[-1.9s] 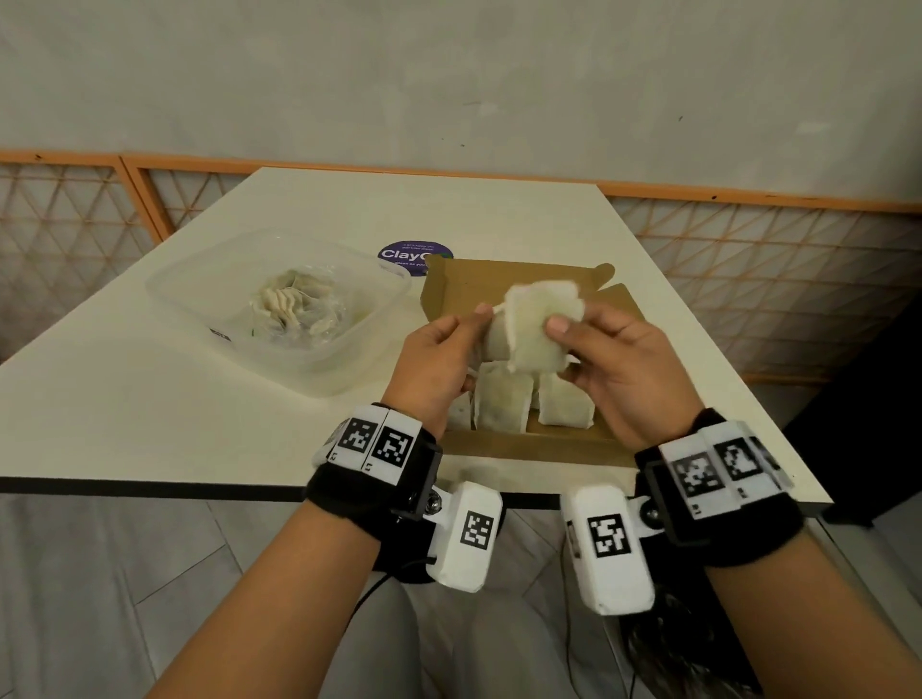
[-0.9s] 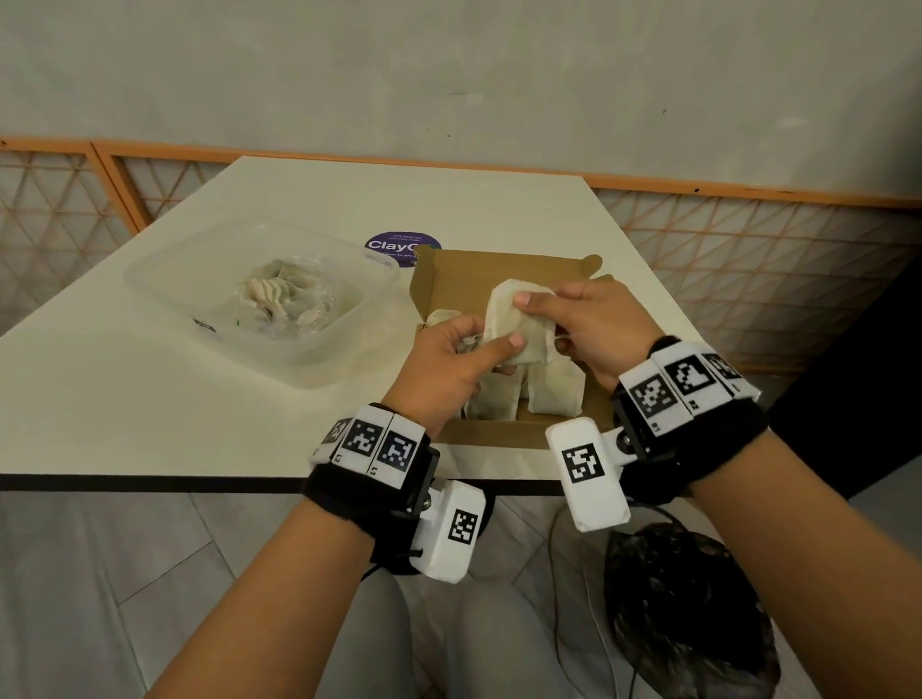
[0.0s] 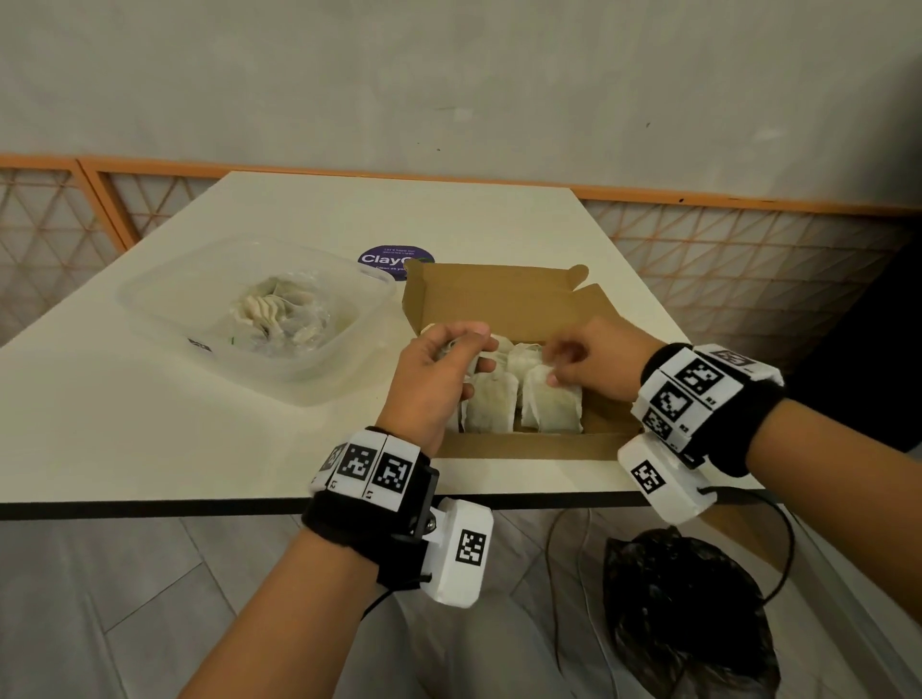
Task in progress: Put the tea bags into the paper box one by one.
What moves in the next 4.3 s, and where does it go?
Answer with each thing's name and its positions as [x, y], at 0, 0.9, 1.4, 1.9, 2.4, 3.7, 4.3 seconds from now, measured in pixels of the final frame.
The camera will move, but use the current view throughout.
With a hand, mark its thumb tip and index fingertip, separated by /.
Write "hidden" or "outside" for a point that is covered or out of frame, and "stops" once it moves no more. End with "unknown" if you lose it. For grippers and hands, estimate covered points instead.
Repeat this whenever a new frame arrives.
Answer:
white tea bag: hidden [473, 346] [502, 334] [523, 331] [499, 394] [500, 408] [487, 407]
left hand: [482, 326]/[489, 327] [461, 348]/[492, 308] [488, 332]/[490, 329] [433, 314]/[434, 304] [412, 388]/[412, 341] stops
right hand: [544, 377]/[541, 363] [506, 349]/[507, 357] [498, 334]/[502, 334] [530, 323]/[534, 311] [500, 371]/[497, 371] [495, 392]/[493, 389] [492, 381]/[493, 375]

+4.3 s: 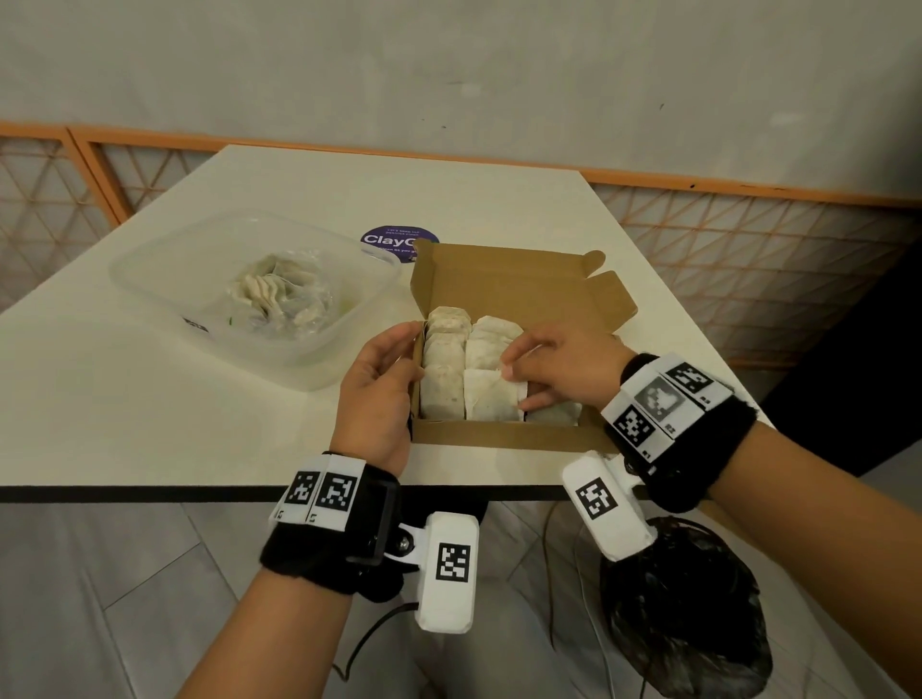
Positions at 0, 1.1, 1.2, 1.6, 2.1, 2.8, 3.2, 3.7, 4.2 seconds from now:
small bunch of tea bags: hidden hidden hidden hidden hidden [325, 252] [256, 246] [251, 232] [488, 280]
left hand: [417, 373]/[420, 328] [400, 335]/[401, 303] [372, 289]/[378, 271] [227, 237]/[207, 237] [289, 294]/[309, 280] [300, 259]/[287, 222] [259, 231]/[269, 221] [245, 243]/[263, 225] [503, 275]/[510, 268]
right hand: [501, 368]/[501, 362] [487, 362]/[484, 334] [464, 325]/[455, 316] [310, 327]/[310, 335] [287, 303]/[311, 301] [330, 243]/[340, 247] [302, 255]/[295, 251] [256, 230]/[259, 216] [490, 272]/[489, 268]

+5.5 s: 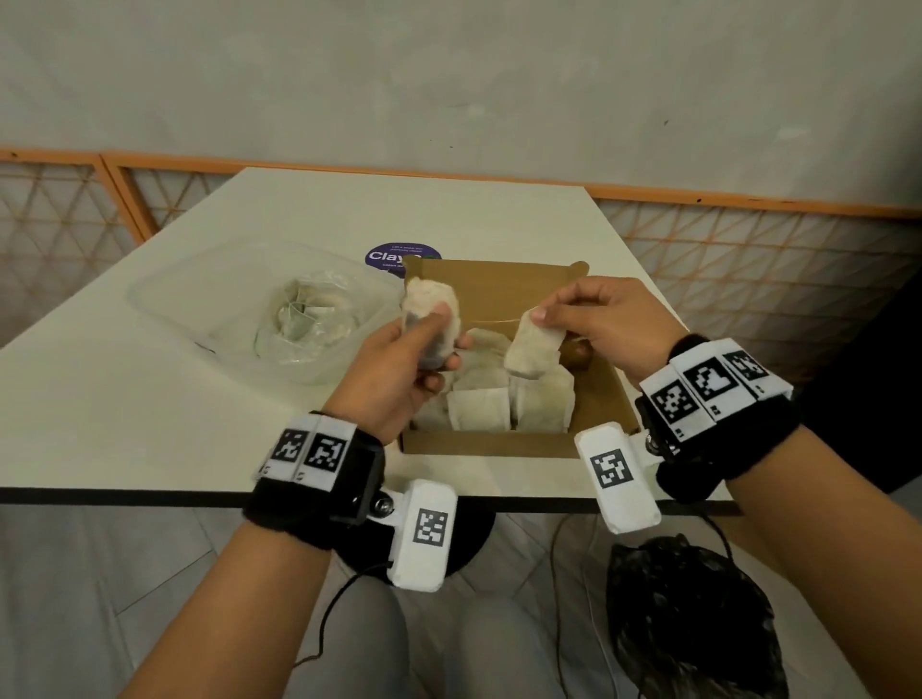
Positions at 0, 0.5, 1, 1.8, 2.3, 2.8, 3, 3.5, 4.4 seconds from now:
white tea bag: [534, 346] [431, 406] [427, 411] [427, 411] [427, 411] hidden hidden hidden hidden
white tea bag: hidden hidden hidden hidden [422, 341] [441, 401] stops
small bunch of tea bags: [429, 317] [364, 365] [371, 365] [371, 381] [369, 364] [368, 365] [369, 364] [368, 363] [385, 355]
left hand: [448, 306]/[459, 319] [377, 349]/[387, 360] [376, 357]/[400, 358] [352, 364]/[396, 360] [373, 360]/[390, 362] [373, 359]/[386, 363] [374, 359]/[387, 362] [374, 359]/[386, 365] [377, 356]/[394, 356]
right hand: [531, 312]/[537, 314] [424, 388]/[424, 388] [354, 356]/[384, 346] [367, 384]/[370, 349] [430, 331]/[423, 313] [454, 398]/[444, 381] [441, 423]/[437, 390] [428, 458]/[420, 439] [392, 361]/[399, 343]

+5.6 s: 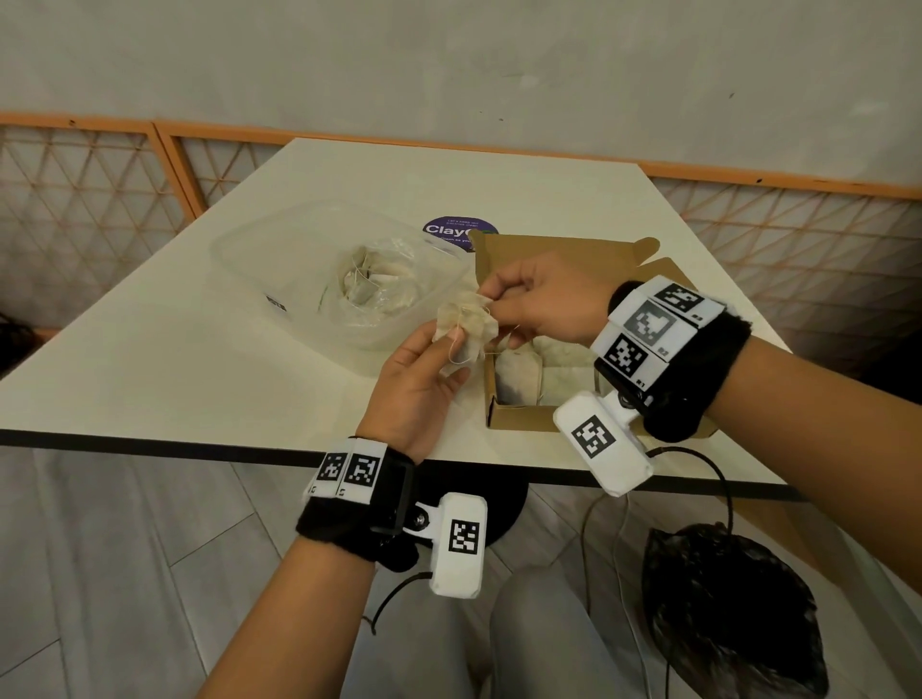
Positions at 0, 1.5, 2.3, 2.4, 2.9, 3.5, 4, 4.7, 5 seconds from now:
small bunch of tea bags: [465, 330] [667, 350] [656, 331] [655, 333] [660, 346] [662, 348] [664, 339] [687, 344] [674, 355]
left hand: [460, 333]/[475, 328] [491, 359]/[489, 323] [492, 362]/[489, 325] [491, 361]/[486, 324] [493, 357]/[482, 320] [489, 357]/[478, 323] [505, 343]/[503, 310] [508, 346]/[522, 312] [508, 345]/[523, 310]
right hand: [479, 316]/[476, 317] [692, 301]/[677, 301] [662, 368]/[629, 364] [664, 353]/[632, 344] [663, 330]/[633, 318] [671, 304]/[664, 304] [677, 346]/[648, 346] [686, 336]/[691, 325] [669, 347]/[670, 332]

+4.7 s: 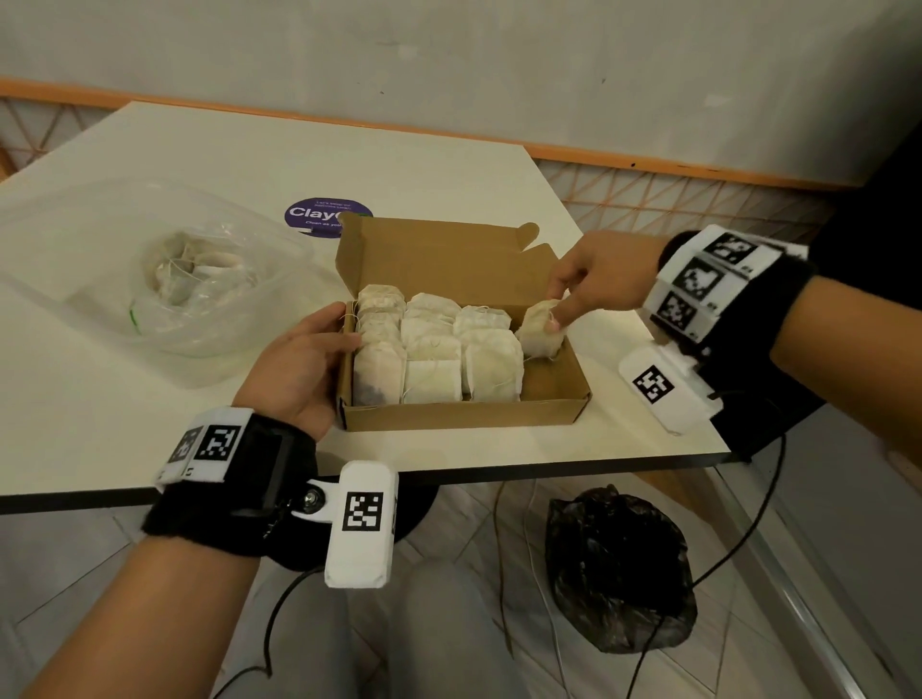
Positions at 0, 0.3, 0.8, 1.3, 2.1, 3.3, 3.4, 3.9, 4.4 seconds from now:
tangled bunch of tea bags: hidden hidden hidden hidden hidden [201, 217] [189, 211] [210, 221] [242, 206]
left hand: [362, 343]/[379, 304] [363, 342]/[379, 302] [362, 343]/[370, 305] [361, 344]/[373, 308] [139, 192]/[130, 192] unknown
right hand: [542, 322]/[548, 310] [531, 333]/[534, 317] [546, 342]/[541, 344] [547, 305]/[534, 313] [202, 257]/[190, 237] [190, 231]/[187, 202] [175, 235]/[174, 193] [176, 263]/[187, 218] [250, 187]/[249, 172]

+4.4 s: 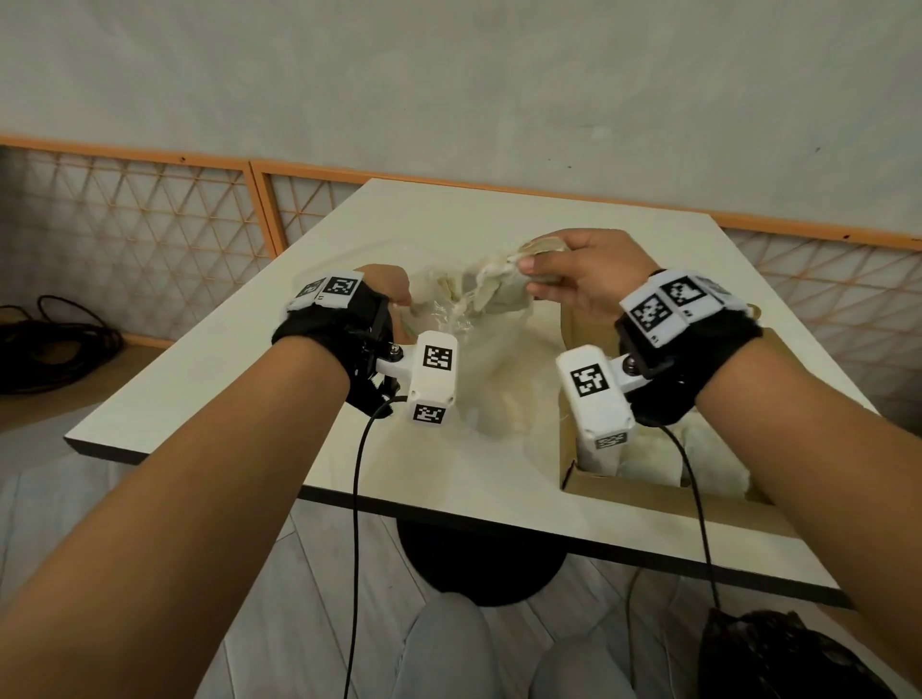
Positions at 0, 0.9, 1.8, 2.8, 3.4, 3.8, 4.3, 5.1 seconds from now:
tangled bunch of tea bags: [507, 280] [431, 253] [502, 241] [779, 315] [736, 356] [643, 382] [633, 372] [667, 371]
left hand: [399, 310]/[392, 306] [421, 249]/[426, 243] [404, 296]/[428, 271] [457, 269]/[465, 250] [717, 284]/[790, 339] [652, 340]/[672, 351] [628, 334]/[659, 340] [641, 364]/[651, 359]
right hand: [517, 265]/[518, 253] [439, 248]/[430, 240] [482, 242]/[480, 233] [748, 313]/[737, 298] [719, 354]/[704, 326] [722, 361]/[722, 320] [713, 395]/[729, 365] [721, 368]/[726, 373]

